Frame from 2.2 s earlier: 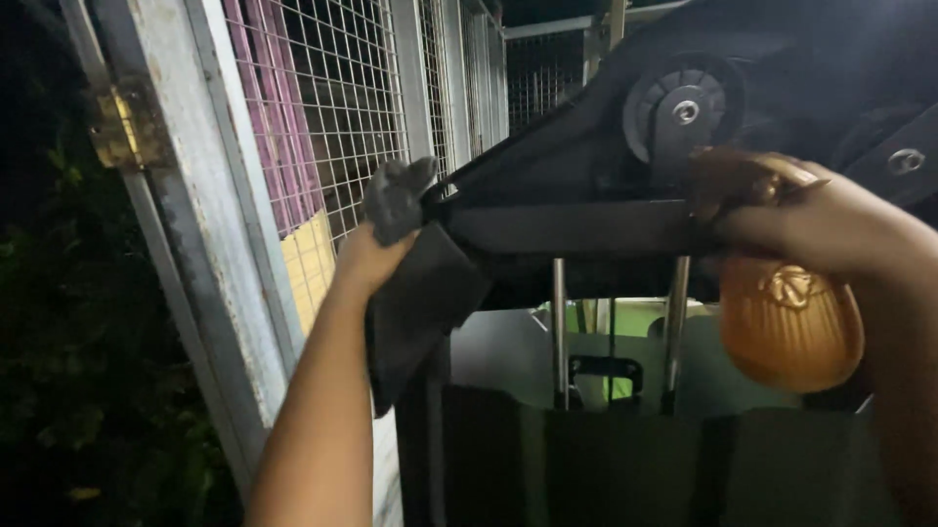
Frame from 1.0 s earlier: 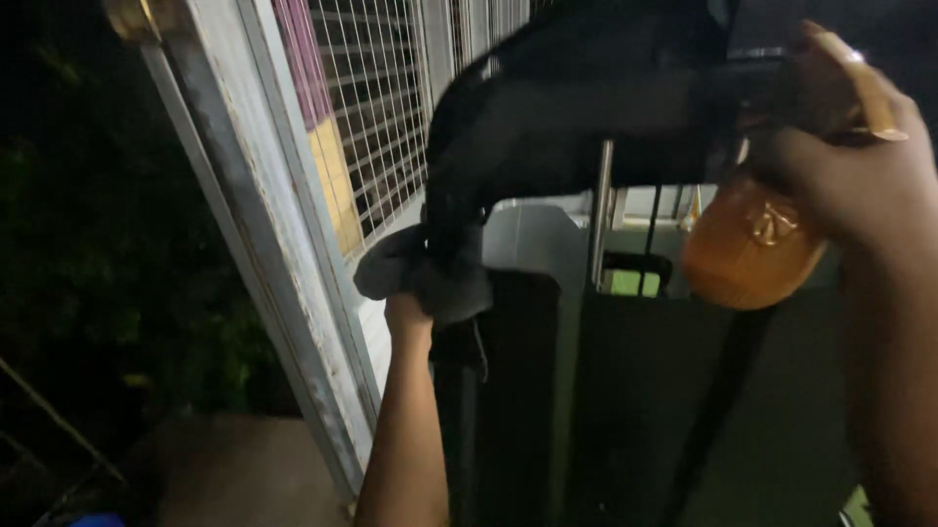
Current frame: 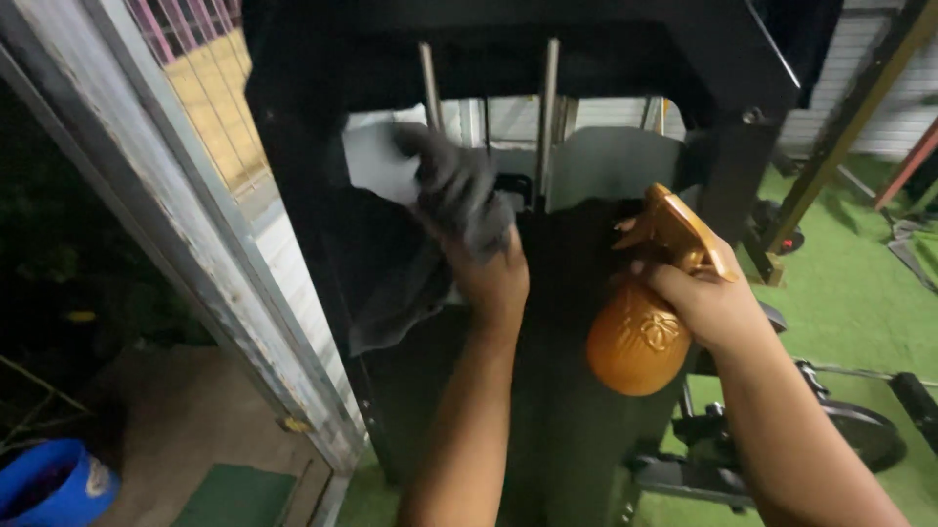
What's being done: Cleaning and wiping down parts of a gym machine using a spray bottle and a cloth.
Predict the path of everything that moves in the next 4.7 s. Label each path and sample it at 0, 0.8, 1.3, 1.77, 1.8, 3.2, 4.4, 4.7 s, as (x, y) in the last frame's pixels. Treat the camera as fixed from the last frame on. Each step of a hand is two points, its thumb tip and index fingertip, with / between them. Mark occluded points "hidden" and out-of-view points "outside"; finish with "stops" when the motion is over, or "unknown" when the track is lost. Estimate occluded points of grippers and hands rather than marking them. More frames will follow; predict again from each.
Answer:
orange spray bottle: (651, 305) (732, 383) (777, 412) (768, 427) (767, 424) (798, 473) (718, 471) (733, 462)
dark grey cloth: (437, 220) (626, 202) (680, 235) (674, 281) (675, 265) (671, 338) (691, 381) (689, 380)
left hand: (495, 208)/(469, 184) (654, 234)/(643, 203) (646, 241)/(712, 198) (664, 274)/(690, 242) (666, 265)/(689, 235) (683, 387)/(705, 340) (691, 370)/(688, 348) (759, 434)/(672, 324)
right hand: (646, 270)/(645, 197) (730, 348)/(726, 274) (777, 376)/(778, 310) (765, 386)/(760, 328) (766, 386)/(762, 329) (798, 432)/(798, 386) (732, 427)/(715, 385) (726, 404)/(718, 351)

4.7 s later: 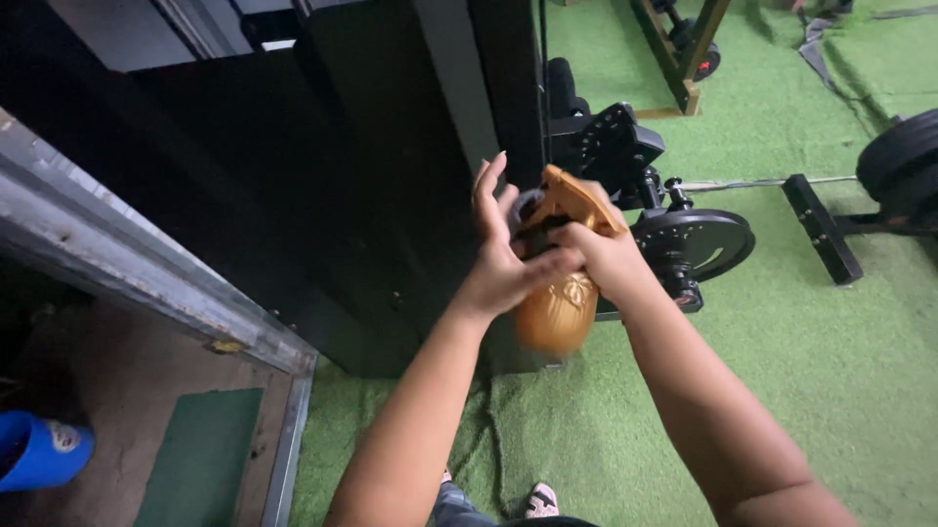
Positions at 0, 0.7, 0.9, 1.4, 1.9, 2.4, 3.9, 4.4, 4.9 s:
orange spray bottle: (560, 285) (444, 288) (434, 300) (443, 303) (450, 300) (457, 313) (502, 324) stops
dark grey cloth: (528, 217) (480, 202) (529, 113) (509, 235) (476, 114) (512, 268) (548, 317) (570, 311) (588, 310)
left hand: (556, 253)/(496, 160) (474, 302)/(396, 226) (464, 323)/(396, 240) (477, 337)/(421, 256) (477, 325)/(431, 265) (481, 333)/(435, 266) (525, 348)/(492, 289) stops
right hand: (560, 233)/(555, 181) (515, 198)/(484, 125) (555, 79)/(619, 11) (495, 252)/(516, 221) (484, 158)/(501, 121) (499, 284)/(514, 256) (558, 312)/(554, 307) (550, 322)/(549, 311) (614, 309)/(625, 289)

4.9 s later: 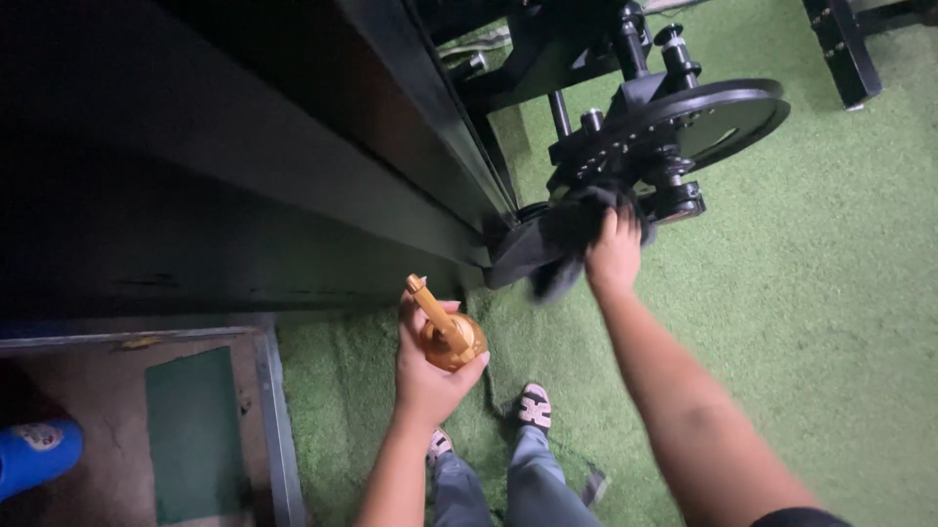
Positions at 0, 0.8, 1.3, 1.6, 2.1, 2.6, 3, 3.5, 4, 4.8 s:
orange spray bottle: (448, 334) (456, 326) (427, 357) (417, 350) (376, 368) (265, 402) (220, 420) (156, 472) (136, 505) outside
dark grey cloth: (564, 239) (609, 168) (540, 224) (542, 230) (511, 251) (61, 157) (338, 266) outside (251, 269) (88, 296)
left hand: (486, 357)/(421, 288) (491, 349)/(424, 277) (460, 372)/(398, 315) (455, 366)/(380, 312) (409, 365)/(328, 325) (272, 371)/(207, 351) (221, 394)/(176, 368) (154, 439)/(100, 409) (136, 470)/(85, 443) (62, 514)/(19, 489)
right hand: (598, 231)/(611, 204) (654, 175)/(695, 148) (520, 251)/(527, 219) (584, 253)/(566, 232) (513, 263)/(515, 227) (144, 238)/(99, 261) (308, 297)/(274, 288) outside (271, 315)/(239, 318) (151, 317)/(100, 312)

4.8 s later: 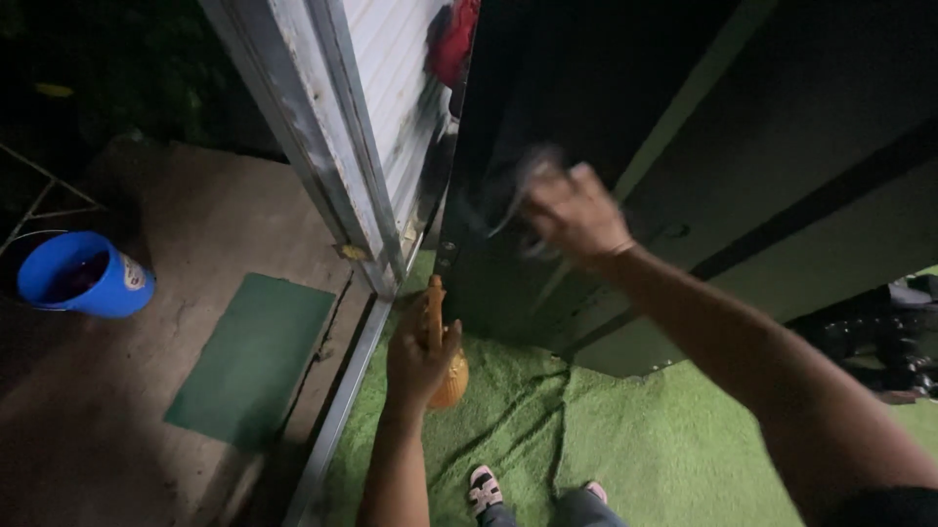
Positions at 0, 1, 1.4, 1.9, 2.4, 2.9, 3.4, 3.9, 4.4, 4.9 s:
orange spray bottle: (443, 354) (514, 330) (487, 317) (420, 297) (404, 313) (409, 321) (407, 332) (413, 332) (419, 334) (421, 299)
dark grey cloth: (531, 198) (632, 168) (519, 227) (490, 157) (468, 267) (462, 291) (443, 309) (440, 325) (448, 334) (461, 277)
left hand: (456, 326)/(434, 290) (522, 296)/(495, 258) (501, 289)/(478, 253) (434, 275)/(411, 242) (411, 308)/(403, 285) (415, 315)/(408, 300) (409, 329)/(408, 318) (418, 319)/(415, 325) (422, 327)/(422, 327) (425, 289)/(422, 288)
right hand: (552, 233)/(531, 211) (610, 225)/(602, 197) (544, 266)/(515, 249) (479, 216)/(471, 189) (480, 291)/(472, 278) (481, 312)/(468, 297) (460, 325)/(449, 318) (457, 336)/(448, 327) (466, 341)/(461, 336) (466, 317)/(450, 302)

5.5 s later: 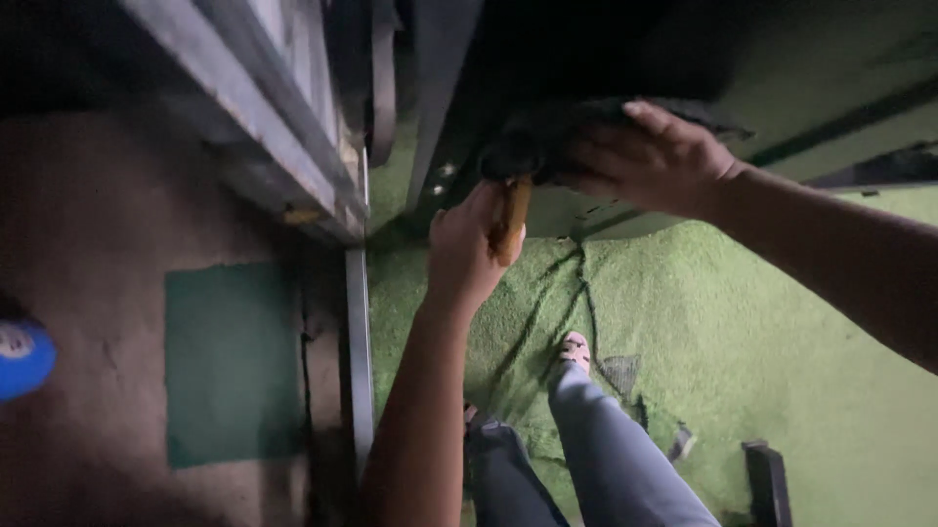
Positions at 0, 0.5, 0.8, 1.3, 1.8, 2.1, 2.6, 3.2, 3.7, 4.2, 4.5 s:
orange spray bottle: (507, 228) (620, 217) (650, 181) (664, 215) (617, 236) (585, 208) (574, 221) (567, 239) (561, 240) (569, 240) (555, 249)
dark grey cloth: (586, 135) (707, 134) (745, 80) (739, 116) (704, 130) (804, 36) (637, 168) (612, 204) (582, 224) (581, 240) (689, 213)
left hand: (521, 222)/(506, 190) (642, 221)/(631, 161) (675, 193)/(665, 125) (691, 213)/(671, 153) (644, 228)/(617, 191) (606, 217)/(600, 160) (591, 228)/(613, 187) (575, 245)/(583, 217) (569, 245)/(576, 222) (575, 245)/(583, 224) (560, 251)/(571, 227)
right hand: (601, 172)/(562, 160) (745, 146)/(675, 162) (775, 107)/(752, 110) (761, 144)/(760, 123) (704, 182)/(698, 147) (721, 125)/(760, 65) (640, 154)/(673, 170) (579, 203)/(612, 192) (561, 219)/(581, 218) (598, 235)/(604, 234) (665, 215)/(679, 213)

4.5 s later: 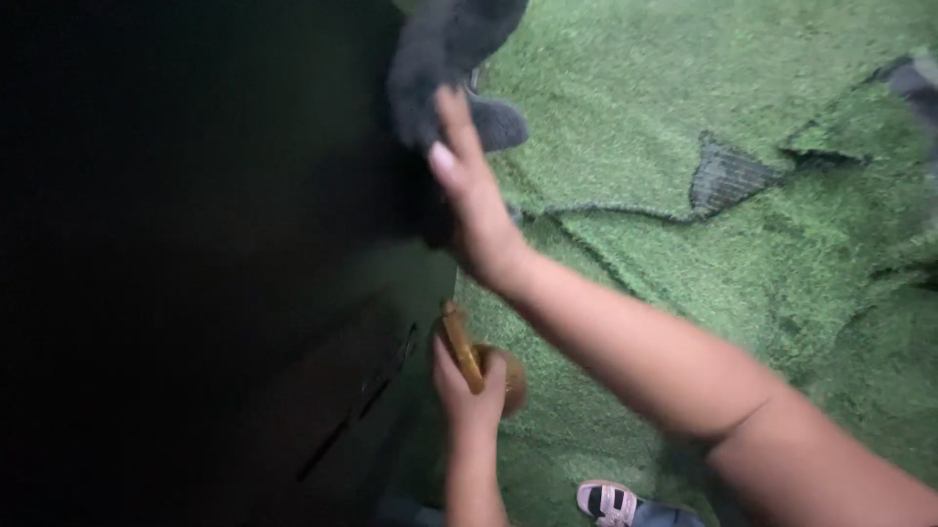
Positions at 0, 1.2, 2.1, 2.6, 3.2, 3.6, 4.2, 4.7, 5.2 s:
orange spray bottle: (482, 367) (482, 344) outside hidden hidden hidden hidden hidden hidden
dark grey cloth: (447, 81) outside (392, 175) hidden hidden hidden hidden hidden outside
left hand: (488, 350)/(446, 319) (498, 329)/(433, 270) outside unknown
right hand: (444, 153)/(446, 95) (331, 31)/outside (332, 239)/(376, 112) unknown

